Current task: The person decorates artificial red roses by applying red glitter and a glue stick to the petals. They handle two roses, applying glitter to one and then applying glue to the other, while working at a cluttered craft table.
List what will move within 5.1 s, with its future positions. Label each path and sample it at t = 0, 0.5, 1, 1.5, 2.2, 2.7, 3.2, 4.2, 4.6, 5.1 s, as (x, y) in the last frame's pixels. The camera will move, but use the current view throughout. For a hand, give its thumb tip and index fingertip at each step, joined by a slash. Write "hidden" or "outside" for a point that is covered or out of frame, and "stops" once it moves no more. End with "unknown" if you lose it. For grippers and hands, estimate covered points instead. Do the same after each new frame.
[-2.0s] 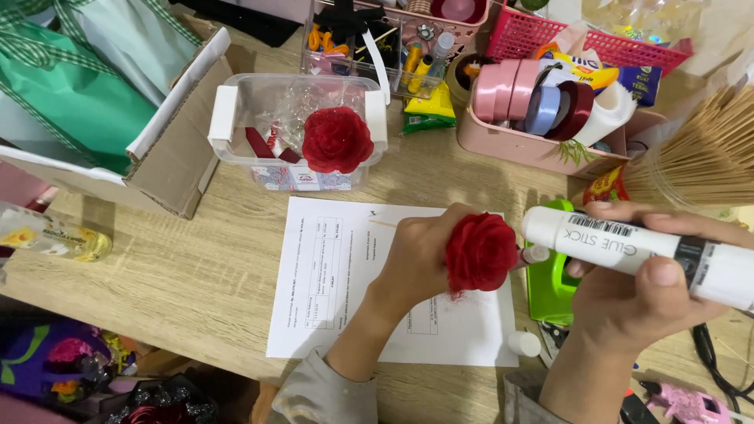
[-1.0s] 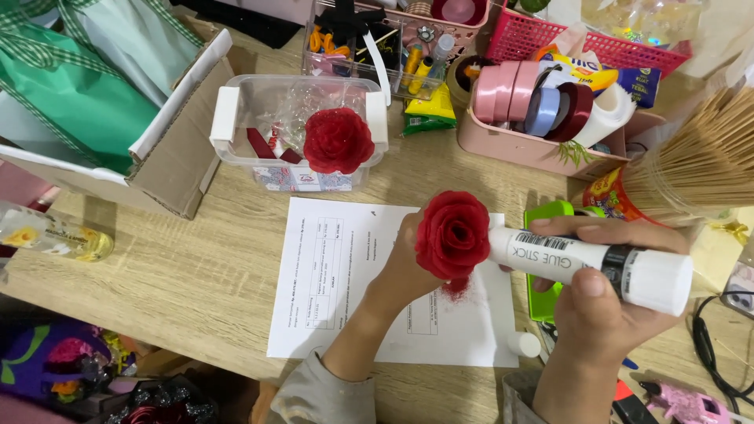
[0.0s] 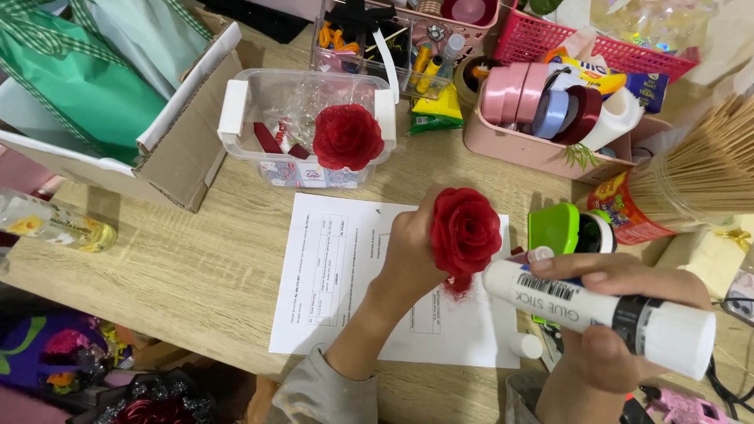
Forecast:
red artificial rose: (464, 231) (458, 220) (456, 218) (454, 214) (445, 214) (446, 215) (459, 219) (456, 216) (454, 215) (458, 221)
white glue stick: (596, 311) (525, 289) (544, 280) (503, 303) (526, 293) (508, 305) (490, 309) (487, 306) (503, 304) (554, 290)
left hand: (487, 235)/(470, 195) (463, 219)/(454, 202) (468, 218)/(456, 193) (470, 223)/(454, 196) (472, 223)/(450, 186) (466, 220)/(449, 192) (467, 229)/(453, 204) (455, 223)/(448, 202) (463, 222)/(452, 201) (477, 230)/(463, 192)
right hand: (600, 322)/(593, 282) (506, 298)/(521, 261) (519, 282)/(536, 252) (485, 309)/(501, 279) (507, 300)/(523, 265) (490, 309)/(504, 279) (466, 314)/(484, 283) (463, 312)/(480, 281) (481, 308)/(501, 281) (530, 294)/(547, 264)

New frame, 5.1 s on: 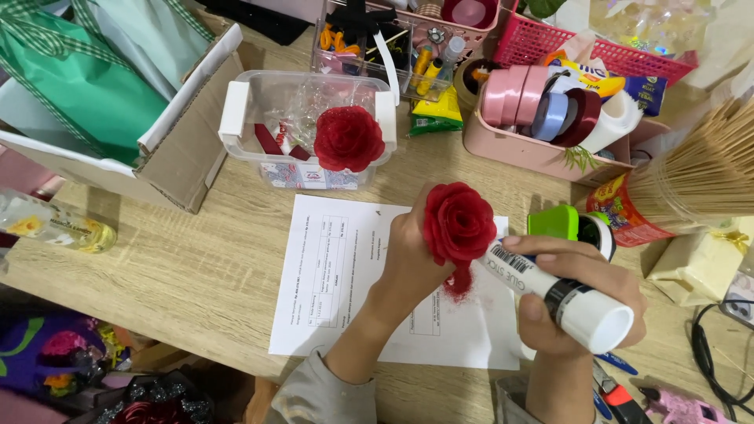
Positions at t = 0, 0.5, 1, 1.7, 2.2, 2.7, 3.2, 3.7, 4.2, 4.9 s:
red artificial rose: (458, 223) (465, 230) (458, 223) (465, 222) (466, 223) (467, 231) (476, 247) (467, 242) (476, 248) (473, 239)
white glue stick: (554, 291) (610, 292) (576, 292) (555, 290) (590, 266) (574, 298) (620, 266) (603, 286) (611, 281) (591, 282)
left hand: (477, 232)/(463, 193) (481, 237)/(470, 199) (481, 232)/(462, 195) (472, 226)/(461, 202) (478, 230)/(462, 200) (480, 237)/(473, 203) (499, 263)/(490, 218) (488, 268)/(488, 222) (502, 269)/(493, 221) (482, 237)/(468, 211)
right hand: (530, 295)/(547, 266) (610, 302)/(625, 260) (566, 293)/(572, 260) (545, 296)/(550, 261) (585, 264)/(596, 237) (573, 306)/(570, 268) (626, 267)/(636, 242) (598, 290)/(608, 260) (602, 282)/(616, 255) (587, 281)/(600, 258)

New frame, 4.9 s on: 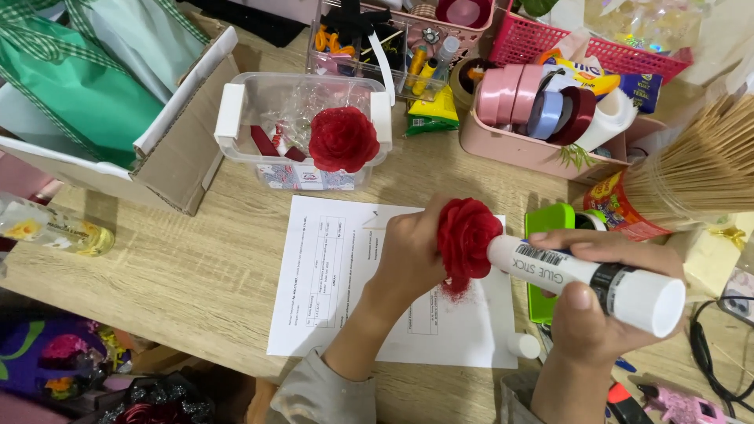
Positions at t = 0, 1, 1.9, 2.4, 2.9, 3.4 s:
red artificial rose: (469, 238) (474, 241) (474, 238) (474, 237) (483, 228) (479, 237)
white glue stick: (584, 279) (565, 286) (562, 289) (565, 298) (557, 278) (569, 310)
right hand: (579, 278)/(594, 255) (550, 290)/(555, 258) (547, 294)/(550, 257) (554, 307)/(558, 265) (548, 285)/(568, 252) (562, 323)/(561, 280)

